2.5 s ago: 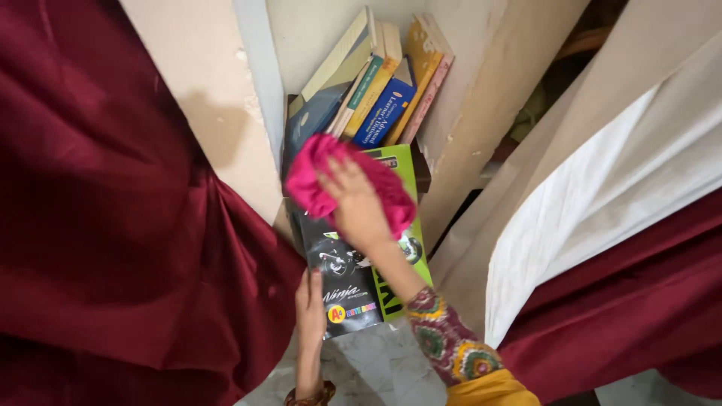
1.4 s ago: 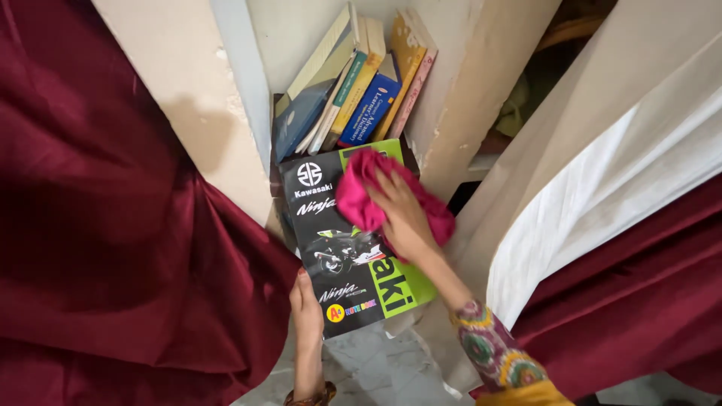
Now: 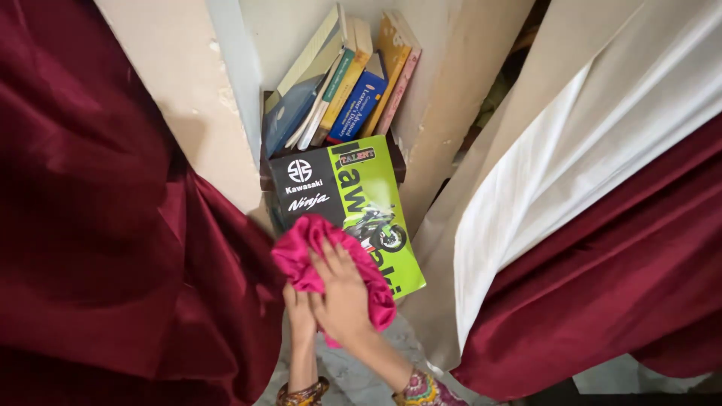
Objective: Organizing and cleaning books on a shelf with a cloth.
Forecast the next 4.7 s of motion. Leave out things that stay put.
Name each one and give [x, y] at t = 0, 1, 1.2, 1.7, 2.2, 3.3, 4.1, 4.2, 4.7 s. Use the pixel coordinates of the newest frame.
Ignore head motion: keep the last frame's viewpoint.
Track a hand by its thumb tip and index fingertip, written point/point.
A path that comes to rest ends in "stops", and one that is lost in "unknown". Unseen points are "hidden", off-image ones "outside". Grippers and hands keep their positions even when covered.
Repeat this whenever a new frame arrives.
pink satin cloth: [332, 274] [312, 227] [317, 226] [364, 245] [405, 187] [370, 170] [363, 250] [373, 219] [335, 192]
green and black Kawasaki notebook: [347, 226] [341, 232] [343, 236] [347, 269] [347, 221] [341, 221] stops
left hand: [300, 278]/[307, 264] [296, 266]/[299, 255] [314, 272]/[300, 254] [365, 304]/[333, 251] [312, 278]/[318, 270] [301, 275]/[315, 269] stops
right hand: [316, 291]/[315, 252] [288, 254]/[284, 199] [289, 253]/[310, 189] [356, 259]/[364, 233] [393, 198]/[398, 186] [349, 176]/[342, 141] [353, 265]/[334, 226] [367, 235]/[348, 194] [323, 209]/[304, 167]

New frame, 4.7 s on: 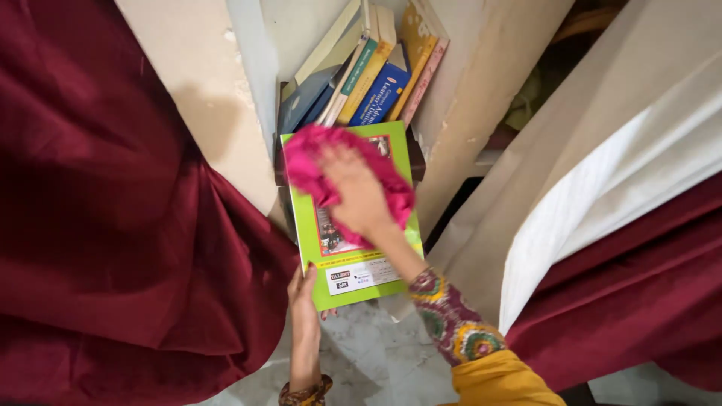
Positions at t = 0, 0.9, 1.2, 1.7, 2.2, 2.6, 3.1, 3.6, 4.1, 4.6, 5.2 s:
pink satin cloth: [347, 183] [388, 196] [354, 178] [341, 181] [342, 202] [335, 208] [380, 176] [350, 278] [396, 182] [323, 200] [395, 173]
right hand: [334, 199]/[317, 156] [372, 202]/[365, 160] [344, 193]/[329, 140] [331, 193]/[319, 146] [330, 213]/[317, 180] [327, 219]/[303, 183] [364, 181]/[353, 138] [323, 309]/[311, 251] [378, 183]/[372, 137] [313, 224]/[287, 177] [383, 183]/[371, 141]

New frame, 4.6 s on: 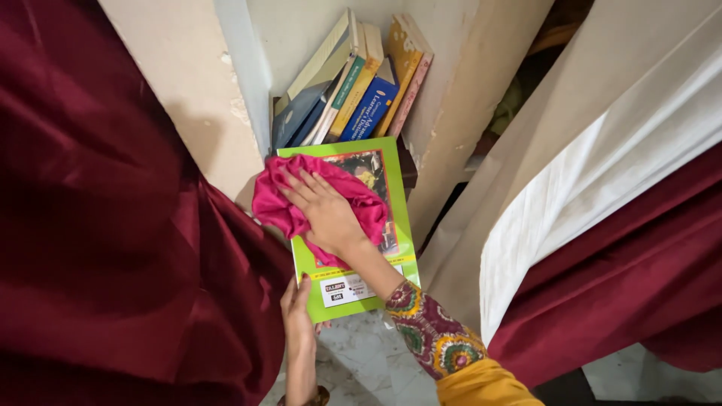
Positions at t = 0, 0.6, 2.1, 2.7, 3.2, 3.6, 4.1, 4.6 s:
pink satin cloth: [316, 205] [385, 177] [367, 186] [306, 273] [373, 241] [353, 182] [306, 244] [382, 273]
left hand: [304, 277]/[315, 272] [304, 277]/[316, 270] [296, 277]/[318, 277] [289, 287]/[296, 273] [287, 280]/[307, 277] [288, 279]/[308, 277] [290, 279]/[302, 271] [285, 279]/[304, 279]
right hand: [308, 230]/[280, 185] [374, 188]/[360, 147] [356, 200]/[339, 152] [294, 286]/[272, 251] [372, 256]/[345, 217] [347, 192]/[324, 146] [298, 267]/[265, 227] [364, 284]/[348, 245]

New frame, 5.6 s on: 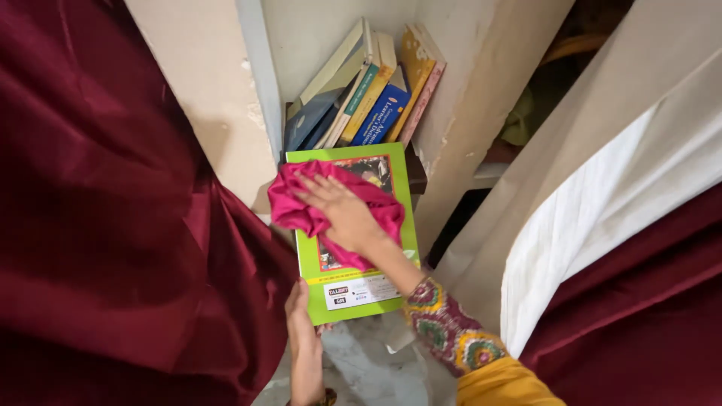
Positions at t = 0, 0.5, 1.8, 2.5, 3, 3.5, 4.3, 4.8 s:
pink satin cloth: [334, 210] [394, 183] [336, 225] [392, 183] [315, 239] [397, 196] [387, 241] [382, 184]
right hand: [317, 220]/[291, 189] [381, 189]/[370, 147] [320, 229]/[303, 193] [377, 187]/[368, 146] [299, 264]/[283, 219] [378, 208]/[379, 160] [372, 251]/[366, 214] [362, 196]/[358, 144]

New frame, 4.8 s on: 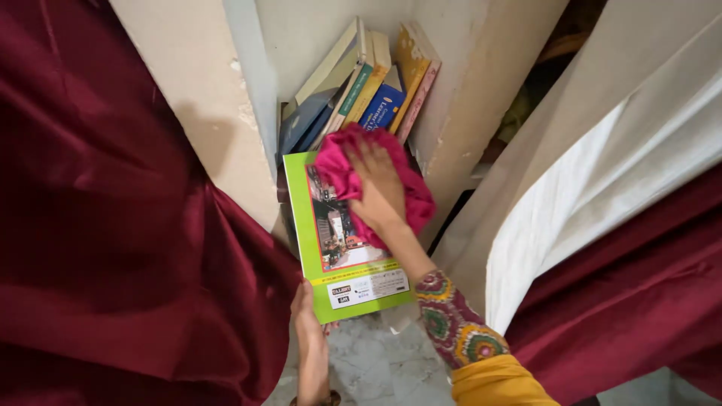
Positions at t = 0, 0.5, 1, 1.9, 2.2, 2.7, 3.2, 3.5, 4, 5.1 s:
pink satin cloth: [373, 183] [337, 270] [415, 247] [427, 281] [356, 281] [388, 255] [419, 289] [405, 265] [384, 251] [353, 256]
green and black Kawasaki notebook: [353, 232] [347, 236] [350, 243] [364, 274] [355, 297] [348, 292] [380, 282] [383, 256] [361, 233] [345, 233]
left hand: [304, 282]/[322, 284] [303, 291]/[313, 289] [300, 293]/[317, 292] [356, 347]/[365, 295] [341, 321]/[339, 308] [322, 320]/[319, 312] [370, 351]/[378, 297] [385, 328]/[370, 269] [392, 273]/[381, 252] [333, 246]/[305, 234]
right hand: [354, 195]/[348, 144] [325, 297]/[303, 255] [399, 238]/[410, 218] [406, 254]/[404, 242] [353, 286]/[364, 249] [385, 239]/[398, 217] [403, 254]/[399, 252] [395, 258]/[399, 253] [372, 261]/[379, 239] [340, 243]/[357, 239]

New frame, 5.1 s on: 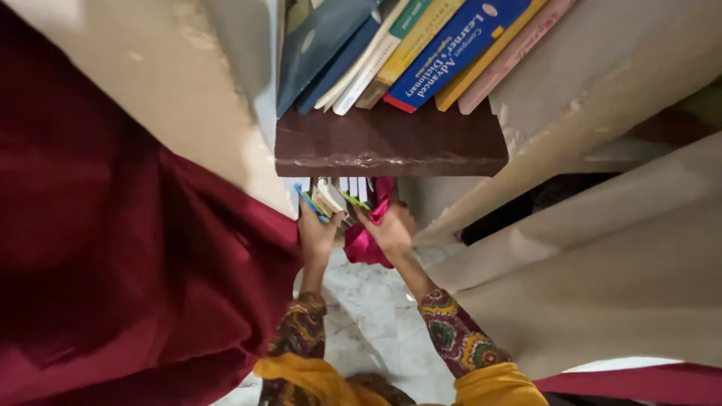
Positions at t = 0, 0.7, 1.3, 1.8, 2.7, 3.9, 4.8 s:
pink satin cloth: [370, 231] [367, 221] [376, 230] [377, 232] [384, 231] [381, 218] [368, 233]
green and black Kawasaki notebook: [363, 196] [363, 191] [405, 186] [406, 180] [424, 153] [429, 149] [437, 147]
bunch of thin books and notebooks: [329, 197] [327, 194] [359, 191] [363, 183] [371, 171] [369, 152] [379, 145]
left hand: [344, 213]/[306, 187] [341, 210]/[298, 184] [353, 206]/[323, 173] [351, 217]/[319, 178] [358, 211]/[323, 166] [325, 199]/[314, 181] [359, 262]/[348, 230]
right hand: [354, 212]/[379, 206] [352, 208]/[376, 210] [370, 205]/[383, 202] [369, 209]/[381, 207] [380, 205]/[400, 210] [379, 199]/[394, 207] [365, 224]/[363, 218]

